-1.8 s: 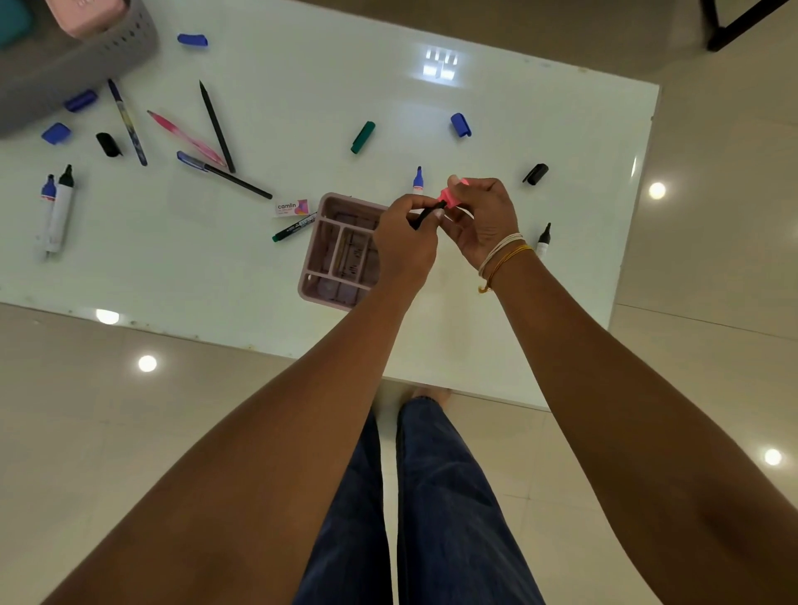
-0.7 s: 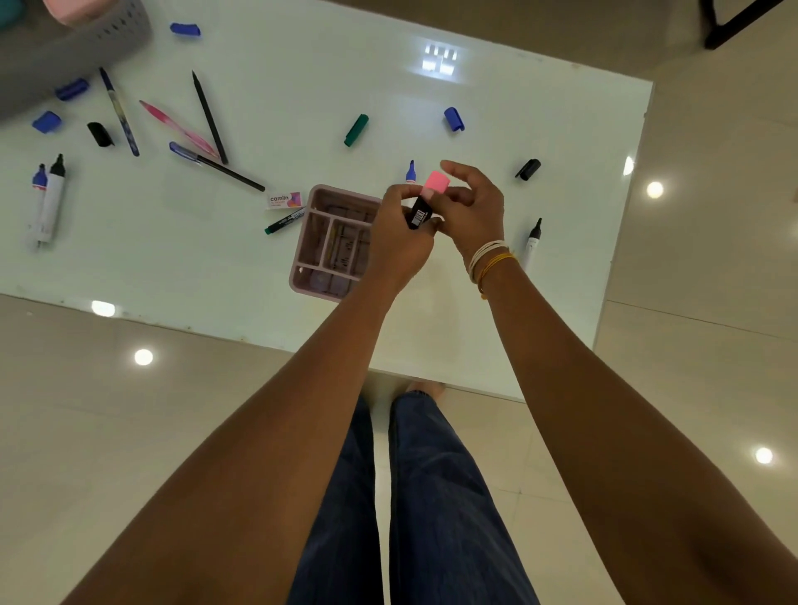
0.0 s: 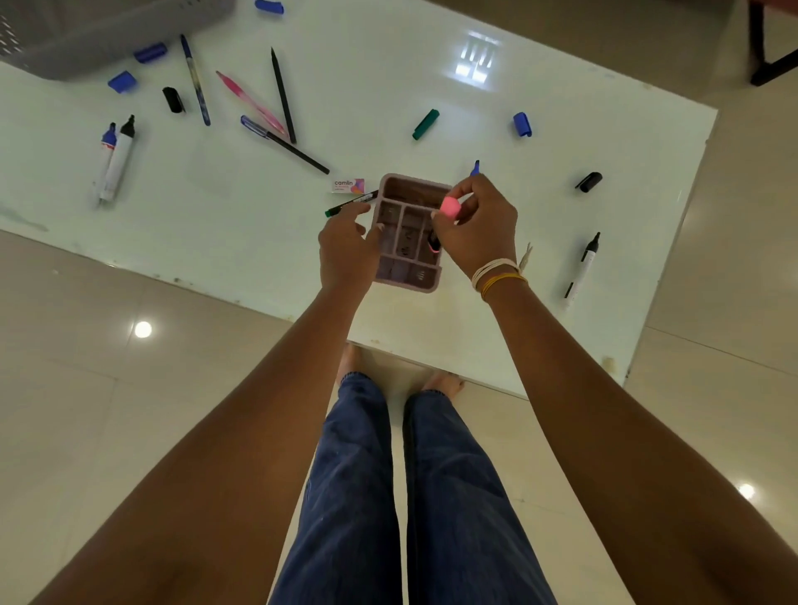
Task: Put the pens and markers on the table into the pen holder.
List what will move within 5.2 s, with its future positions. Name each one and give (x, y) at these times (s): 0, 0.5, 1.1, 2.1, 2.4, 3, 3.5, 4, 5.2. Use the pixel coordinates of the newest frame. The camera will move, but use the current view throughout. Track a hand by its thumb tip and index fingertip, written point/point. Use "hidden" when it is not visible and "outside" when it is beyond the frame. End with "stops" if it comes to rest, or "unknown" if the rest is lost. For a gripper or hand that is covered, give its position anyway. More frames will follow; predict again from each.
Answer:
black highlighter with pink cap: (444, 222) (440, 237) (420, 238) (409, 260) (415, 240) (412, 240) (427, 236) (449, 233) (451, 233)
mauve pen holder: (408, 233) (417, 230) (393, 237) (379, 255) (386, 244) (390, 241) (400, 241) (423, 236) (424, 236)
white eraser in pink sleeve: (348, 186) (348, 186) (348, 186) (369, 179) (411, 174) (412, 215) (417, 221) (439, 219) (442, 218)
white marker with blue tip: (475, 170) (475, 170) (475, 170) (475, 170) (475, 170) (475, 170) (475, 170) (472, 190) (481, 136)
blue marker cap: (522, 123) (522, 123) (522, 123) (522, 123) (522, 123) (522, 123) (522, 123) (522, 123) (445, 146)
left hand: (383, 218)/(367, 204) (396, 235)/(377, 213) (375, 254)/(350, 232) (354, 272)/(337, 257) (372, 265)/(351, 258) (379, 265)/(356, 257) (390, 262)/(367, 253) (398, 229)/(365, 214) (444, 125)/(445, 121)
right hand: (442, 211)/(449, 203) (456, 208)/(465, 218) (427, 164)/(426, 164) (370, 179)/(376, 169) (414, 175)/(424, 161) (408, 214)/(411, 198) (505, 214)/(498, 208) (459, 188)/(486, 189) (443, 141)/(457, 130)

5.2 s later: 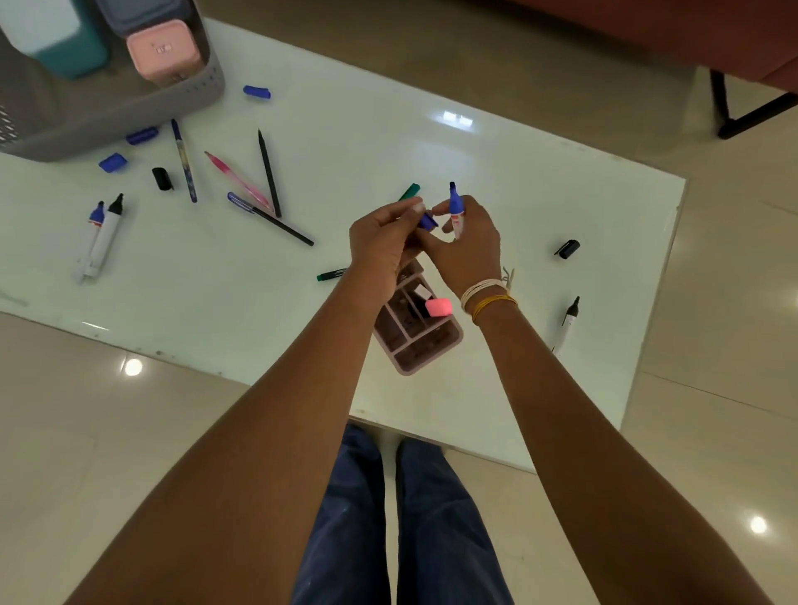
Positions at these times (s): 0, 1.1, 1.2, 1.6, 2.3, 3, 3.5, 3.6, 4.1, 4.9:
white marker with blue tip: (458, 222) (391, 266) (382, 259) (412, 236) (406, 269) stops
blue marker cap: (426, 221) (384, 242) (376, 239) (438, 183) (418, 251) stops
white marker with black tip and print: (566, 327) (566, 327) (566, 327) (566, 327) (566, 327) (582, 239) (542, 239) (523, 248) (451, 322) (411, 358)
black marker cap: (567, 250) (567, 250) (567, 250) (567, 250) (567, 250) (573, 243) (500, 242) (488, 253) (411, 297) (395, 335)
left hand: (422, 212)/(423, 207) (361, 237)/(366, 228) (354, 237)/(360, 227) (362, 273)/(349, 252) (404, 296)/(402, 296) (511, 289)/(515, 287) (493, 250)/(493, 246) (482, 257)/(484, 255) (398, 295)/(398, 290) (385, 332)/(387, 321)
right hand: (422, 226)/(435, 215) (378, 262)/(379, 260) (369, 259)/(373, 259) (409, 216)/(418, 216) (515, 294)/(535, 290) (568, 239)/(592, 249) (497, 240)/(500, 242) (486, 253)/(490, 251) (452, 338)/(446, 313) (407, 369)/(397, 390)

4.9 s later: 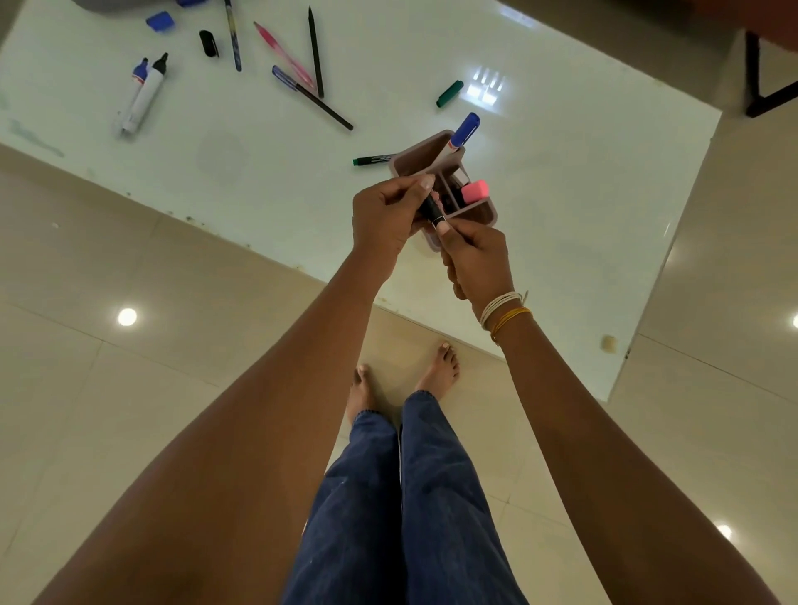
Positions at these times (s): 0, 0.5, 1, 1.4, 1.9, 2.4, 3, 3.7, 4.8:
black highlighter with pink cap: (469, 193) (469, 193) (469, 193) (469, 193) (469, 193) (469, 193) (469, 193) (469, 193) (438, 116)
mauve pen holder: (444, 190) (444, 190) (444, 190) (444, 190) (444, 190) (444, 190) (444, 190) (444, 190) (431, 140)
white eraser in pink sleeve: (460, 177) (460, 177) (460, 177) (460, 177) (460, 177) (460, 177) (460, 177) (460, 177) (421, 119)
white marker with blue tip: (445, 152) (445, 152) (445, 152) (445, 152) (445, 152) (445, 152) hidden hidden (386, 122)
blue marker cap: (465, 130) (465, 130) (465, 130) (465, 130) (465, 130) (465, 130) (465, 130) (465, 130) (381, 94)
white marker with black tip and print: (444, 227) (438, 125) (424, 154) (426, 163) (426, 163) (426, 163) (426, 163) (426, 163) hidden
black marker cap: (429, 207) (452, 81) (442, 133) (451, 146) (451, 146) (451, 146) (451, 146) (451, 146) (398, 99)
thin black and green marker: (377, 160) (377, 160) (377, 160) (377, 160) (399, 144) (383, 84) (381, 60) (419, 83) (398, 140)
green pen cap: (449, 94) (449, 94) (449, 94) (449, 94) (450, 89) (423, 42) (396, 37) (452, 32) (397, 117)
left hand: (425, 188)/(425, 185) (397, 201)/(376, 192) (405, 180)/(383, 174) (375, 135)/(380, 131) (386, 146)/(381, 144) (374, 92)/(367, 98) (373, 54)/(373, 67) (402, 69)/(414, 84) (401, 158)/(398, 146)
right hand: (442, 228)/(432, 243) (437, 112)/(443, 103) (455, 126)/(458, 102) (465, 68)/(467, 67) (436, 93)/(457, 93) (415, 40)/(427, 33) (399, 16)/(411, 18) (451, 21)/(460, 9) (460, 166)/(463, 164)

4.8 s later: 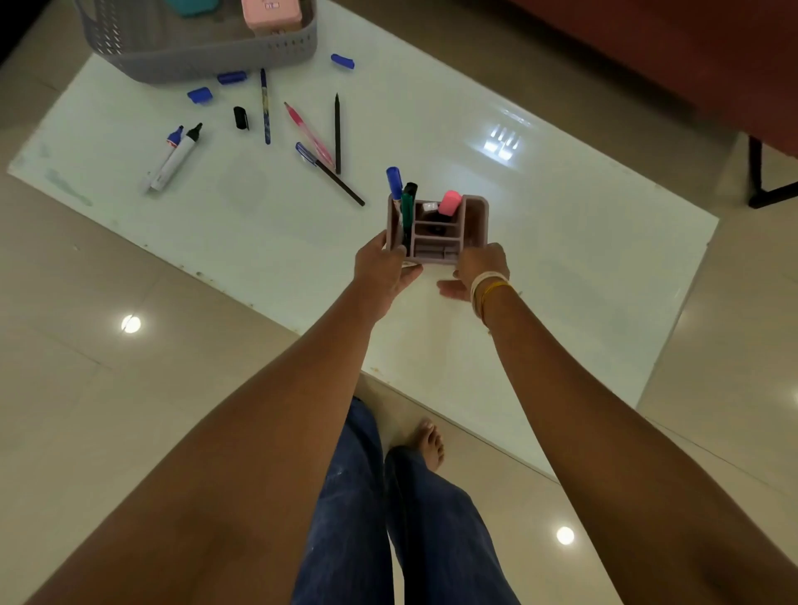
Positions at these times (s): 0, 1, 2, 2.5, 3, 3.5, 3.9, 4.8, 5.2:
black highlighter with pink cap: (446, 207) (432, 158) stops
mauve pen holder: (438, 231) (420, 184) stops
white eraser in pink sleeve: (430, 207) hidden hidden hidden (413, 158) (413, 158) (413, 158) hidden hidden
white marker with blue tip: (398, 206) (383, 160) stops
blue marker cap: (395, 182) (378, 136) stops
black marker cap: (410, 190) (393, 141) stops
thin black and green marker: (407, 225) (393, 187) stops
green pen cap: (408, 205) (392, 159) stops
black pen with translucent blue cap: (329, 173) (314, 165) (329, 159) (364, 175) (449, 144) (429, 193) (437, 202) hidden hidden
left hand: (408, 245)/(406, 231) (236, 173)/(251, 174) (261, 155)/(273, 158) (322, 181)/(331, 184) (377, 217)/(379, 212) (386, 219)/(379, 211) (380, 217)/(373, 210) (290, 125)/(291, 122) (278, 126)/(286, 127)
right hand: (464, 255)/(467, 250) (310, 162)/(319, 155) (319, 97)/(309, 113) (342, 123)/(320, 123) (442, 123)/(448, 105) (419, 195)/(424, 173) (445, 210)/(438, 175) (351, 66)/(353, 55) (341, 65)/(343, 54)

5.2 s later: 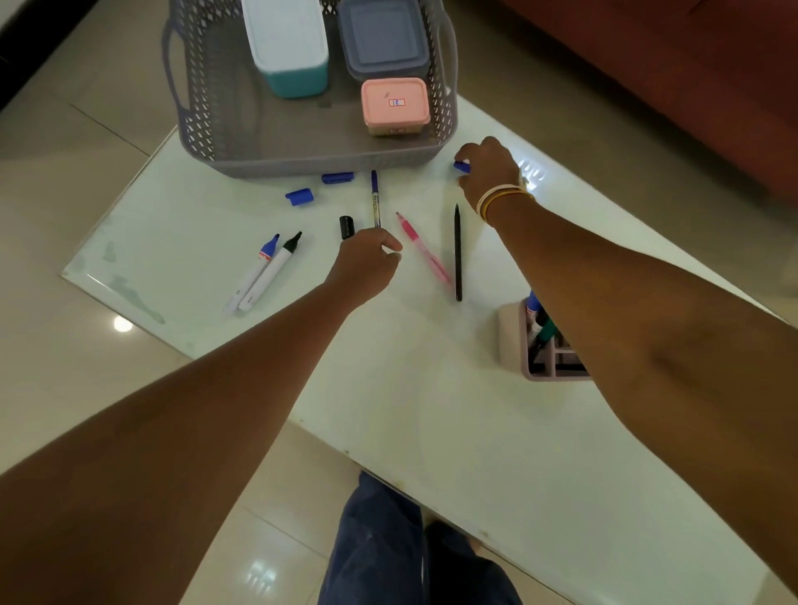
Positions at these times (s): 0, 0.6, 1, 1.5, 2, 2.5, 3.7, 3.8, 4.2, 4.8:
slim black pen: (458, 252) (474, 230) (473, 226) (483, 252) (530, 326) (578, 370) (595, 377) stops
slim blue pen cap: (463, 166) (489, 201) (511, 185) (509, 225) (559, 290) (644, 319) (637, 376) (651, 377) stops
pink pen: (423, 248) (423, 248) (423, 248) (423, 248) (423, 248) (423, 248) (423, 248) (423, 248) (423, 248) (399, 262)
left hand: (396, 249)/(401, 248) (469, 242)/(457, 230) (477, 231)/(472, 219) (478, 255)/(469, 258) (554, 313)/(563, 349) (610, 343)/(607, 369) (519, 377)/(516, 383) (514, 373)/(511, 380) (414, 327)/(418, 332) (351, 291)/(352, 291)
right hand: (465, 174)/(465, 158) (486, 193)/(490, 193) (514, 185)/(518, 171) (512, 220)/(510, 206) (570, 274)/(565, 263) (623, 339)/(639, 302) (611, 382)/(620, 345) (607, 374)/(613, 344) (453, 314)/(444, 301) (390, 284)/(404, 286)

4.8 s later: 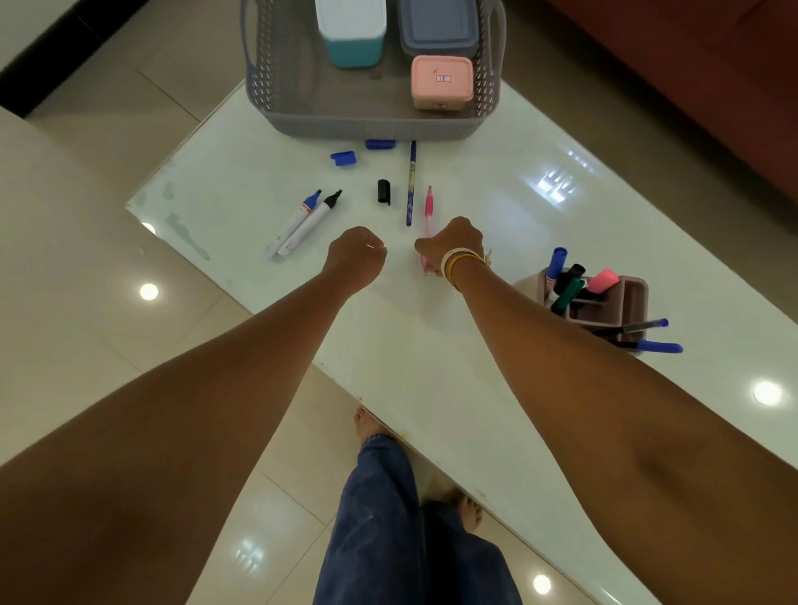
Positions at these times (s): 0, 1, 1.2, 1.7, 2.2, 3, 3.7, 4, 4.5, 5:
pink pen: (428, 227) (661, 338) (638, 307) (581, 306) (580, 318) stops
white marker with black tip: (309, 225) (309, 225) (309, 225) (309, 225) (309, 225) (328, 205) (326, 195) (338, 198) (367, 203) (341, 214)
black marker cap: (384, 192) (384, 192) (384, 192) (384, 192) (384, 192) (384, 192) (376, 189) (392, 166) (393, 181) (383, 194)
white marker with blue tip: (293, 225) (293, 225) (293, 225) (293, 225) (293, 225) (293, 225) (293, 225) (293, 225) (293, 225) (203, 189)
left hand: (381, 246)/(382, 249) (560, 362)/(549, 337) (558, 363)/(549, 326) (547, 362)/(542, 326) (425, 294)/(430, 287) (299, 208)/(306, 206) (332, 202)/(323, 218) (343, 204)/(336, 219) (365, 201)/(367, 217) (266, 167)/(247, 146)
right hand: (418, 246)/(430, 251) (717, 331)/(694, 336) (670, 304)/(648, 304) (607, 317)/(591, 297) (483, 258)/(465, 244) (313, 197)/(332, 211) (365, 184)/(381, 175) (394, 167)/(396, 165) (392, 186)/(399, 173) (364, 195)/(383, 187)

